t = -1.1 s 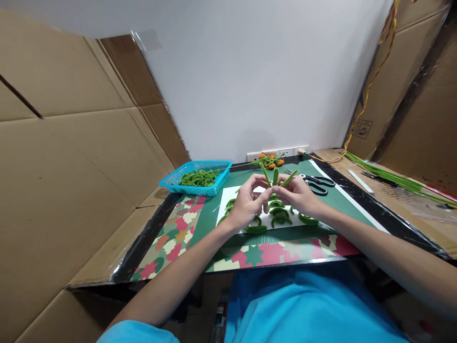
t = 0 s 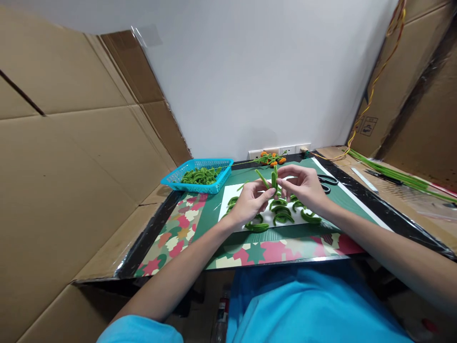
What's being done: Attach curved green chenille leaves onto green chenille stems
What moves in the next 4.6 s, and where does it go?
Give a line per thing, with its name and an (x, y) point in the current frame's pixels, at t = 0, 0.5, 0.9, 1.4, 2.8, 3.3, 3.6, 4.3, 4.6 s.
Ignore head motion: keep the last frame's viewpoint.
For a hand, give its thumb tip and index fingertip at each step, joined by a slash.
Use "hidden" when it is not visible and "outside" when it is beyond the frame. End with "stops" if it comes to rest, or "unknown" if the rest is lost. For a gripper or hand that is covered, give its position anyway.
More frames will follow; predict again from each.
left hand: (281, 190)/(276, 190) (275, 186)/(272, 187) (272, 183)/(269, 190) (276, 185)/(271, 188) (282, 191)/(274, 191) (282, 191)/(274, 192) (281, 190)/(273, 192) (280, 188)/(274, 190) (280, 187)/(273, 188)
right hand: (277, 183)/(277, 176) (275, 186)/(271, 184) (276, 191)/(270, 187) (276, 182)/(271, 178) (271, 192)/(277, 194) (271, 193)/(276, 192) (271, 192)/(274, 190) (275, 186)/(273, 183) (275, 190)/(269, 182)

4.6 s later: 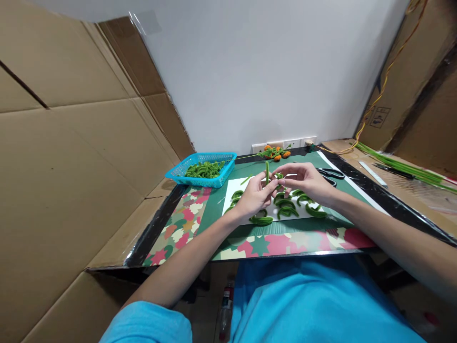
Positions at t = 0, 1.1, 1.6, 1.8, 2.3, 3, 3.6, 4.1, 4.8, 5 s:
left hand: (285, 180)/(277, 182) (283, 181)/(276, 182) (284, 179)/(276, 181) (283, 180)/(276, 181) (284, 183)/(281, 191) (288, 191)/(280, 207) (282, 180)/(278, 195) (278, 174)/(276, 187) (281, 178)/(272, 181) (279, 177)/(273, 181)

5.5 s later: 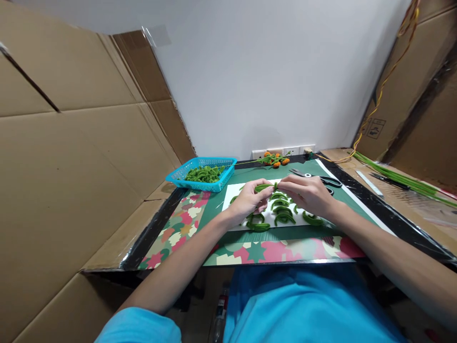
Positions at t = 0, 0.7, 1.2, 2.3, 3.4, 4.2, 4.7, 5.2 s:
left hand: (278, 188)/(273, 191) (281, 190)/(272, 198) (281, 189)/(275, 196) (278, 188)/(271, 190) (278, 189)/(272, 189) (278, 191)/(279, 189) (279, 193)/(284, 193) (277, 186)/(276, 188)
right hand: (283, 188)/(277, 189) (285, 191)/(278, 196) (284, 190)/(279, 195) (282, 192)/(277, 193) (282, 191)/(277, 192) (279, 188)/(281, 193) (275, 190)/(284, 203) (278, 184)/(282, 196)

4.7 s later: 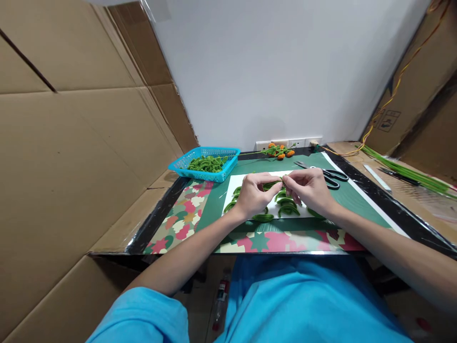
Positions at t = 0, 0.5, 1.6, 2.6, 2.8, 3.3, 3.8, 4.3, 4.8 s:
left hand: (284, 184)/(288, 183) (283, 176)/(280, 178) (283, 179)/(281, 181) (286, 189)/(282, 195) (285, 188)/(282, 194) (282, 184)/(282, 185) (285, 184)/(285, 189) (280, 188)/(282, 192) (284, 183)/(283, 193)
right hand: (280, 180)/(288, 194) (284, 174)/(287, 186) (288, 181)/(281, 176) (285, 185)/(283, 188) (285, 184)/(285, 190) (281, 179)/(286, 189) (281, 176)/(294, 189) (279, 177)/(292, 186) (284, 174)/(297, 188)

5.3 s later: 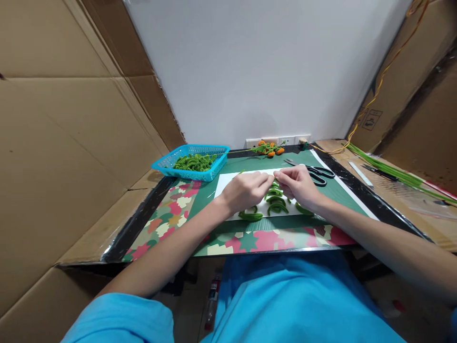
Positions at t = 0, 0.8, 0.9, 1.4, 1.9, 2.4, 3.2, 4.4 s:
right hand: (275, 172)/(289, 188) (275, 173)/(287, 189) (274, 171)/(287, 188) (276, 178)/(284, 191) (271, 175)/(278, 188) stops

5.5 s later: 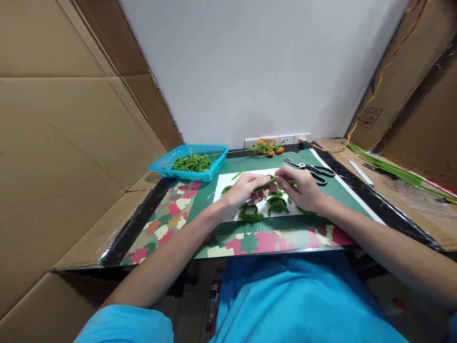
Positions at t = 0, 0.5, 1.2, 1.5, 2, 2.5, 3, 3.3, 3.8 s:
green chenille stem with leaves: (271, 181) (270, 181) (269, 180) (269, 181) (270, 179) (270, 191) (272, 179) stops
left hand: (275, 176)/(274, 192) (278, 190)/(272, 200) (271, 185)/(270, 189) (271, 183)/(271, 189) (271, 189)/(268, 196) (281, 181)/(277, 192) (282, 183)/(280, 190) (282, 182)/(280, 187) (277, 179)/(275, 178)
right hand: (276, 179)/(279, 184) (274, 185)/(276, 194) (272, 176)/(280, 188) (273, 174)/(280, 186) (271, 176)/(281, 188) (276, 176)/(282, 186) (274, 178)/(278, 190) (274, 177)/(280, 188) (293, 181)/(298, 189)

